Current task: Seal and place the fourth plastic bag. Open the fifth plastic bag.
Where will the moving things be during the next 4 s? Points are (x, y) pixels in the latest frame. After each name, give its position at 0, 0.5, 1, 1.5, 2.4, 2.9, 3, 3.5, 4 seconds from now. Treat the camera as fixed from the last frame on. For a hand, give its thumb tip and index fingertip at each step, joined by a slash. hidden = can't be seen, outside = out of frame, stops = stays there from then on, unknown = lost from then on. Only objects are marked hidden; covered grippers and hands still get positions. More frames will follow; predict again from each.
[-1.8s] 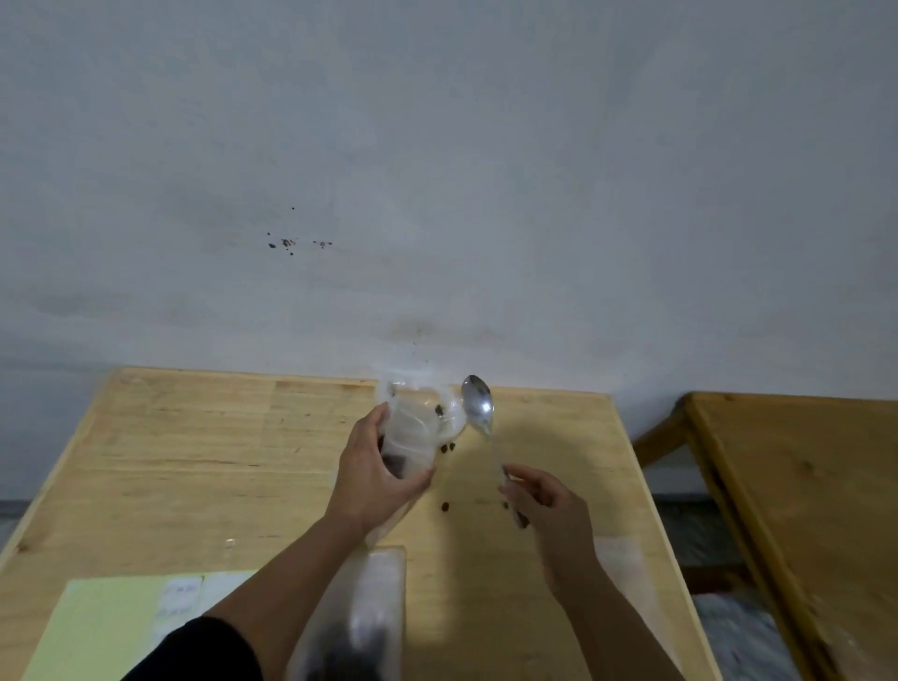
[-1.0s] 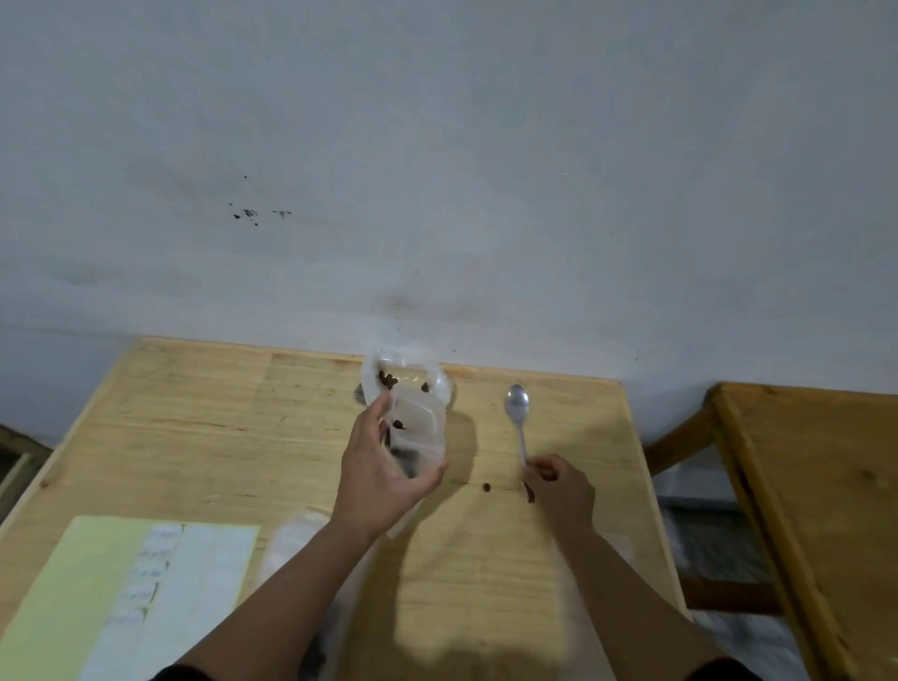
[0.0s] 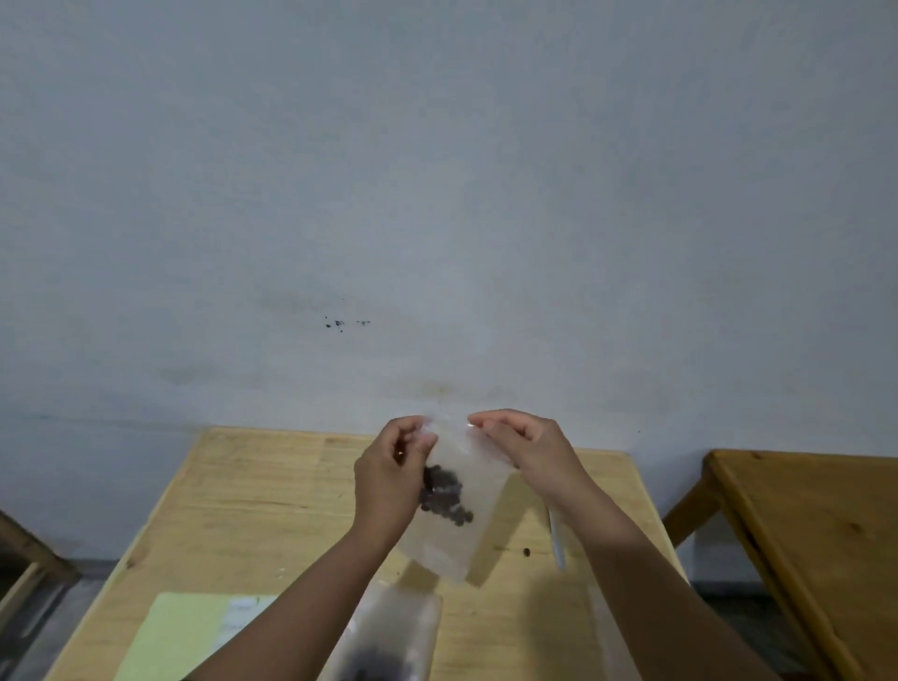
frosted zip bag: (450, 496) (440, 504) (432, 505) (428, 507) outside (373, 677) outside stops
left hand: (429, 430)/(431, 422) (412, 437)/(421, 433) (415, 439)/(423, 433) (410, 438)/(410, 435) (369, 618)/(373, 601) (354, 610)/(358, 592) (353, 611)/(357, 589) (400, 630)/(405, 573) (568, 653)/(567, 599)
right hand: (484, 424)/(468, 418) (472, 438)/(465, 429) (443, 442)/(442, 435) (430, 457)/(428, 450) (416, 638)/(410, 630) (402, 623)/(400, 617) (404, 623)/(407, 610) (436, 618)/(452, 598) outside/(635, 656)

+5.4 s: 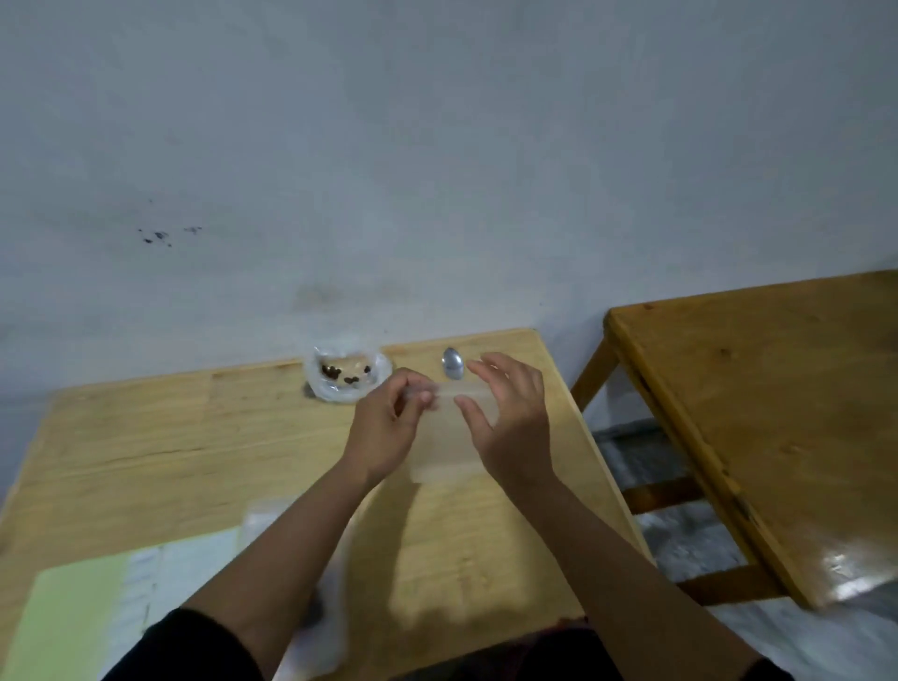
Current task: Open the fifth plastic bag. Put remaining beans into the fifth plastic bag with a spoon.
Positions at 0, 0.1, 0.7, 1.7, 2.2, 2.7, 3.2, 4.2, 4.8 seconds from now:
frosted zip bag: (449, 435) (414, 422) (307, 387) (349, 352) (343, 351) (334, 356) (331, 383) (298, 397) (264, 412)
left hand: (428, 393)/(436, 394) (400, 376)/(408, 378) (320, 358)/(317, 338) (345, 345)/(345, 323) (342, 346)/(344, 327) (318, 357)/(331, 343) (339, 373)/(334, 347) (336, 409)/(284, 349) (303, 420)/(245, 371)
right hand: (464, 393)/(472, 363) (430, 374)/(435, 355) (322, 360)/(314, 346) (365, 349)/(365, 352) (353, 356)/(355, 358) (369, 356)/(353, 353) (361, 361)/(339, 353) (451, 400)/(451, 389) (465, 407)/(465, 410)

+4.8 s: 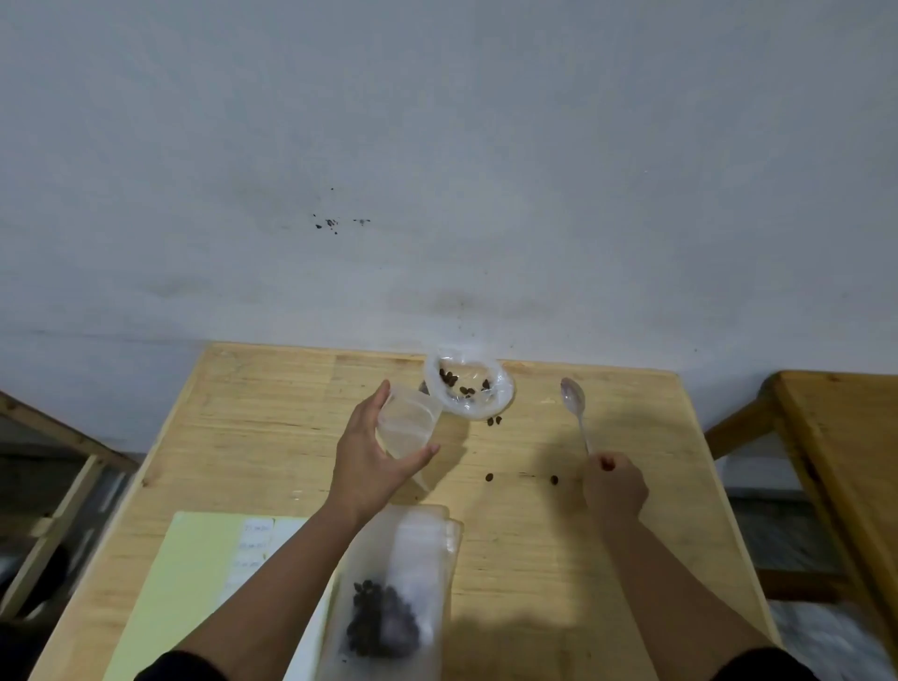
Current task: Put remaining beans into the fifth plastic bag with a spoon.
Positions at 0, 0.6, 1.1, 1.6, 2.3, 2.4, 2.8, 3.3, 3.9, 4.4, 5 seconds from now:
metal spoon: (582, 427) (510, 377) (509, 357) (510, 352) (514, 373) (514, 373) (526, 357) (529, 365) (528, 351) (512, 332) (511, 366)
frosted zip bag: (407, 433) (441, 417) (454, 404) (456, 407) (463, 399) (457, 400) (455, 407) (454, 413) (457, 410) stops
left hand: (437, 444)/(388, 377) (468, 410)/(441, 384) (467, 397)/(443, 364) (474, 399)/(454, 368) (483, 412)/(475, 356) (478, 413)/(463, 359) (475, 415)/(455, 365) (477, 419)/(455, 372) (487, 414)/(454, 369) (487, 417)/(460, 368) (487, 421)/(468, 364)
right hand: (596, 460)/(594, 461) (542, 398)/(534, 400) (535, 392)/(527, 397) (535, 391)/(527, 393) (535, 408)/(528, 404) (537, 407)/(528, 405) (556, 392)/(545, 388) (559, 397)/(547, 393) (568, 384)/(553, 380) (552, 359)/(536, 368) (541, 394)/(526, 395)

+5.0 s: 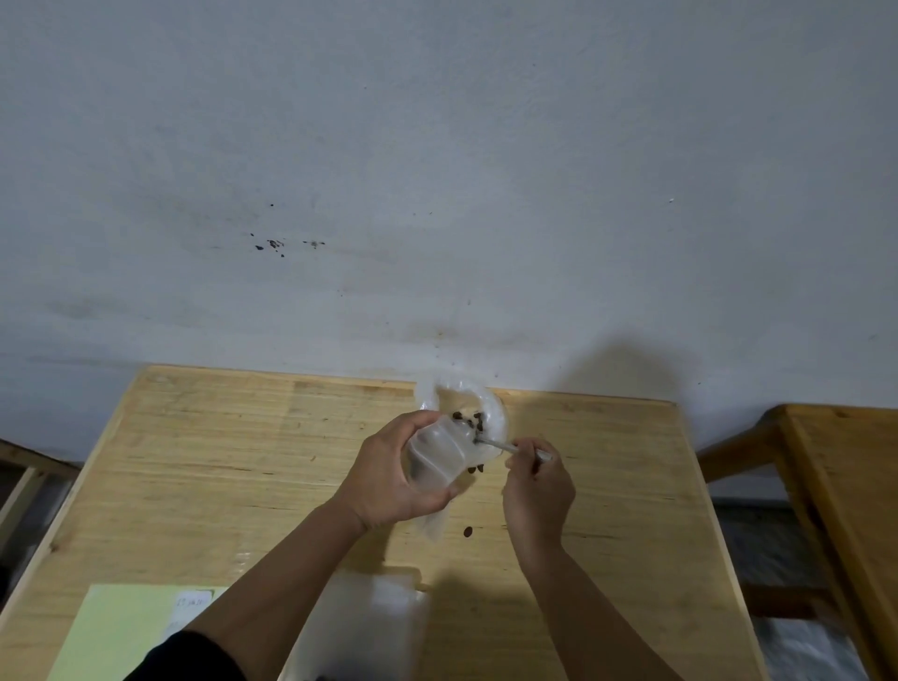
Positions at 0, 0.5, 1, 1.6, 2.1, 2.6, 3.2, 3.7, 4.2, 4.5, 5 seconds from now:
metal spoon: (498, 445) (494, 440) (511, 425) (518, 436) (505, 448) (499, 439) (506, 431) (508, 449) (495, 441) (491, 439) (499, 439)
left hand: (466, 490)/(446, 411) (445, 487)/(424, 416) (455, 483)/(425, 411) (456, 489)/(425, 413) (467, 493)/(450, 417) (446, 487)/(427, 417) (455, 483)/(427, 408) (460, 491)/(438, 413) (451, 488)/(431, 415) (452, 487)/(431, 412) (448, 488)/(426, 419)
right hand: (529, 443)/(512, 443) (523, 447)/(510, 444) (554, 425)/(537, 424) (562, 428)/(540, 436) (539, 444)/(517, 444) (530, 441)/(515, 442) (554, 420)/(530, 427) (547, 439)/(524, 451) (530, 460)/(518, 450) (529, 450)/(513, 444) (529, 447)/(514, 440)

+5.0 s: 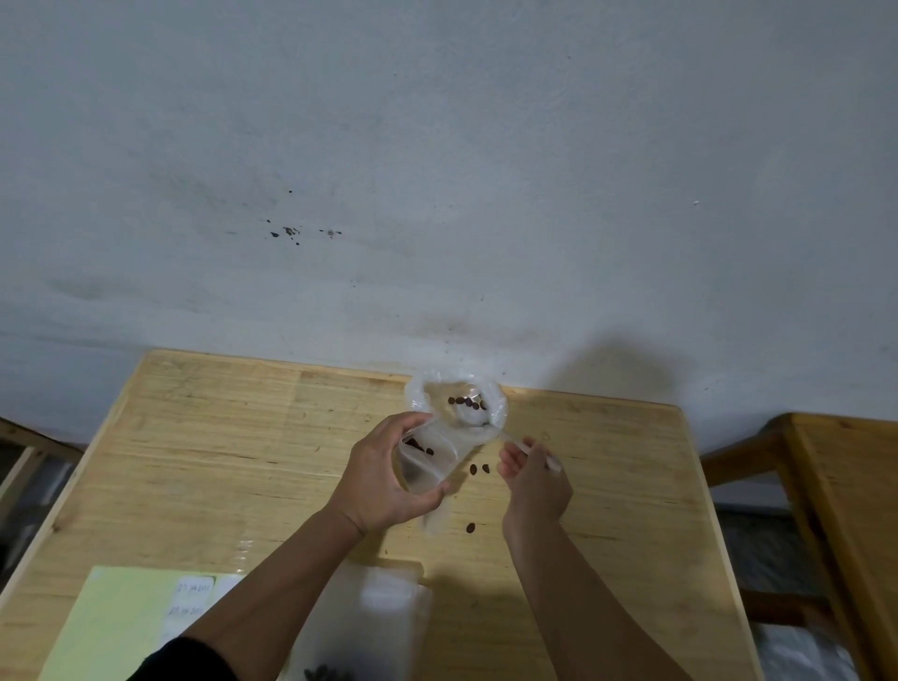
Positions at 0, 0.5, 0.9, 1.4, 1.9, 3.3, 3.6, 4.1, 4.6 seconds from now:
metal spoon: (505, 437) (509, 435) (497, 435) (510, 432) (505, 431) (515, 427) (523, 422) (521, 429) (532, 416)
left hand: (454, 484)/(434, 414) (456, 481)/(436, 408) (468, 483)/(453, 412) (450, 478)/(429, 407) (461, 474)/(429, 402) (461, 475)/(432, 404) (461, 477)/(434, 404) (457, 471)/(426, 402) (459, 470)/(427, 399)
right hand: (535, 446)/(520, 438) (541, 443)/(526, 438) (523, 440)/(509, 435) (548, 435)/(528, 431) (554, 416)/(528, 423) (530, 433)/(519, 421) (553, 417)/(532, 419) (554, 432)/(533, 428) (583, 408)/(553, 412)

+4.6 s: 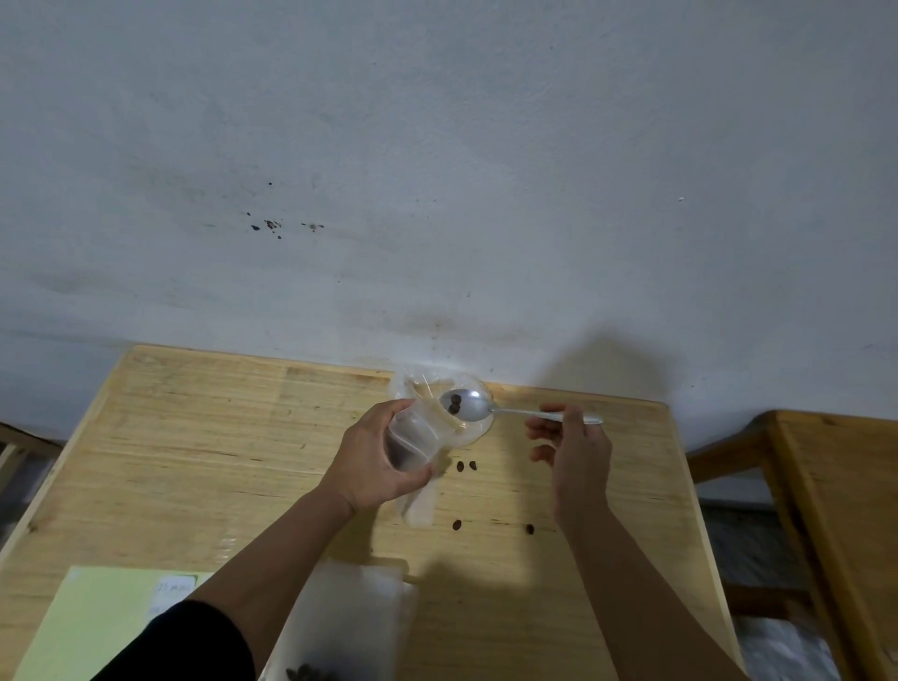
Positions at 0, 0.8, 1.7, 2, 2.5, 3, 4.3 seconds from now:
metal spoon: (519, 413) (504, 414) (511, 426) (503, 421) (530, 425) (514, 412) (514, 415)
right hand: (571, 406)/(540, 409) (533, 413)/(514, 411) (552, 428)/(530, 426) (533, 425)/(515, 420) (577, 428)/(546, 423) (562, 399)/(531, 408) (568, 408)/(537, 414)

